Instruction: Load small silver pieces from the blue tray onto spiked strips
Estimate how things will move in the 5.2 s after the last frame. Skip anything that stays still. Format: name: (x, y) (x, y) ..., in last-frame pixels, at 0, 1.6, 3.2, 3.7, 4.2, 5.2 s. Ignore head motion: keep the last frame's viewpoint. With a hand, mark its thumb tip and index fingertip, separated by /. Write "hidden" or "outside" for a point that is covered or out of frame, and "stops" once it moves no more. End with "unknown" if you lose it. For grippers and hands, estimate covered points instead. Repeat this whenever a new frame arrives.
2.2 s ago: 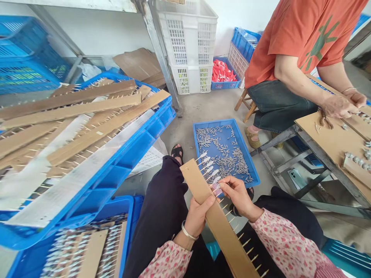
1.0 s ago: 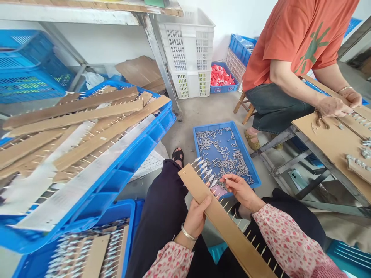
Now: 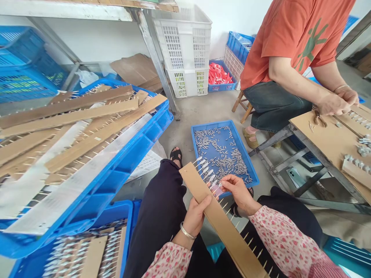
spiked cardboard strip: (221, 222) (206, 223) (185, 203) (199, 222) (217, 247) (218, 248)
handful of small silver pieces: hidden hidden (227, 171) (256, 157) (237, 191) (212, 205)
left hand: (212, 195)/(209, 184) (203, 214)/(201, 203) (184, 194)/(179, 188) unknown
right hand: (222, 182)/(223, 181) (205, 220)/(208, 222) (225, 164)/(224, 165) (257, 148)/(251, 150) (233, 184)/(234, 182) (210, 212)/(207, 207)

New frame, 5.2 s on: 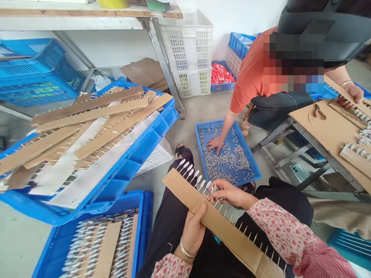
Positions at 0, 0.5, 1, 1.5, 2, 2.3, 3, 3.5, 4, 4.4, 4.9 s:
handful of small silver pieces: (214, 190) (217, 190) (217, 190) (216, 188) (213, 189) (213, 190) (215, 191) (222, 192) (224, 192) (222, 193) (218, 191)
right hand: (212, 195)/(210, 191) (212, 187)/(210, 188) (213, 186)/(211, 186) (213, 186)/(211, 185) (211, 190)/(209, 190) (211, 192)/(209, 192) (210, 192)/(208, 192) (218, 183)/(217, 183) (218, 185)/(217, 184) (217, 187)/(214, 186) (213, 186)/(214, 190)

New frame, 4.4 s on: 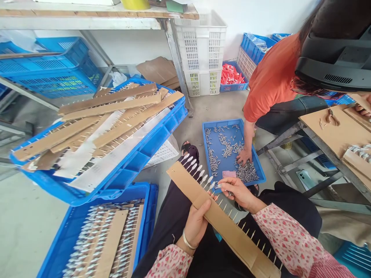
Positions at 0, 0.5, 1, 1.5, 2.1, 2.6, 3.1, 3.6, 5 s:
handful of small silver pieces: (226, 191) (222, 189) (218, 191) (219, 192) (229, 190) (225, 188) (222, 188) (222, 186) (220, 189)
right hand: (222, 185)/(219, 183) (218, 183)/(218, 188) (215, 189)/(216, 192) (214, 189)/(216, 192) (223, 180)/(222, 183) (219, 183)/(222, 188) (216, 184)/(221, 189) (217, 183)/(223, 188) (215, 188)/(218, 191)

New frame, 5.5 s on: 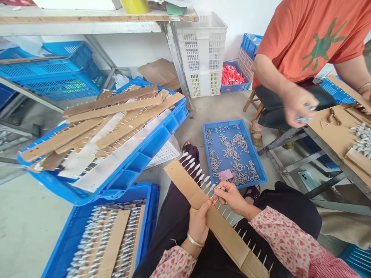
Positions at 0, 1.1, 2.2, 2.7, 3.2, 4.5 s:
spiked cardboard strip: (216, 220) (214, 215) (213, 215) (213, 216) (212, 218) (210, 212)
handful of small silver pieces: (220, 191) (228, 193) (221, 189) (219, 191) (219, 192) (226, 190)
right hand: (215, 189)/(217, 192) (222, 190)/(220, 190) (218, 189)/(214, 190) (216, 189)/(215, 188) (216, 191)/(216, 193) (222, 182)/(218, 183)

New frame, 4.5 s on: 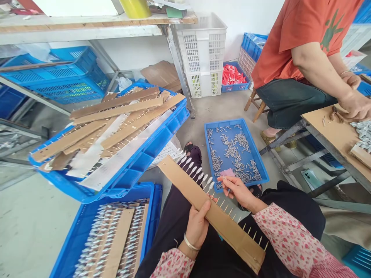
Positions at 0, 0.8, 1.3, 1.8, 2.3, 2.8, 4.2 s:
handful of small silver pieces: (227, 188) (222, 188) (221, 189) (219, 191) (225, 187) (227, 188) (222, 190)
right hand: (223, 181)/(218, 181) (218, 184)/(219, 188) (215, 187)/(218, 192) (214, 190)/(215, 194) (223, 180)/(223, 179) (223, 184)/(223, 180) (219, 185)/(215, 189)

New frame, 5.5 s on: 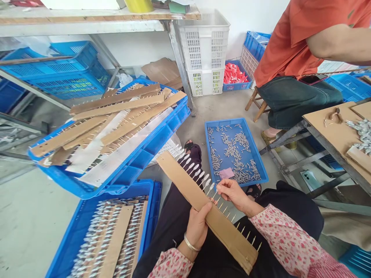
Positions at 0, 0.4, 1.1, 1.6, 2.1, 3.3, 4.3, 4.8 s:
spiked cardboard strip: (208, 209) (207, 211) (206, 208) (204, 201) (205, 203) (204, 203) (202, 206) (202, 206)
handful of small silver pieces: (221, 189) (219, 193) (221, 189) (229, 189) (225, 187) (224, 187) (219, 193) (218, 191)
left hand: (212, 202)/(211, 199) (213, 202)/(212, 201) (215, 209)/(214, 205) (213, 202)/(211, 196) (213, 201)/(211, 196) (213, 203)/(213, 200) (212, 200)/(210, 201) (215, 209)/(214, 205)
right hand: (216, 186)/(219, 189) (214, 192)/(217, 195) (220, 183)/(220, 184) (224, 180)/(224, 182) (223, 187)/(221, 186) (218, 187)/(221, 188) (214, 192)/(217, 193) (216, 186)/(216, 189)

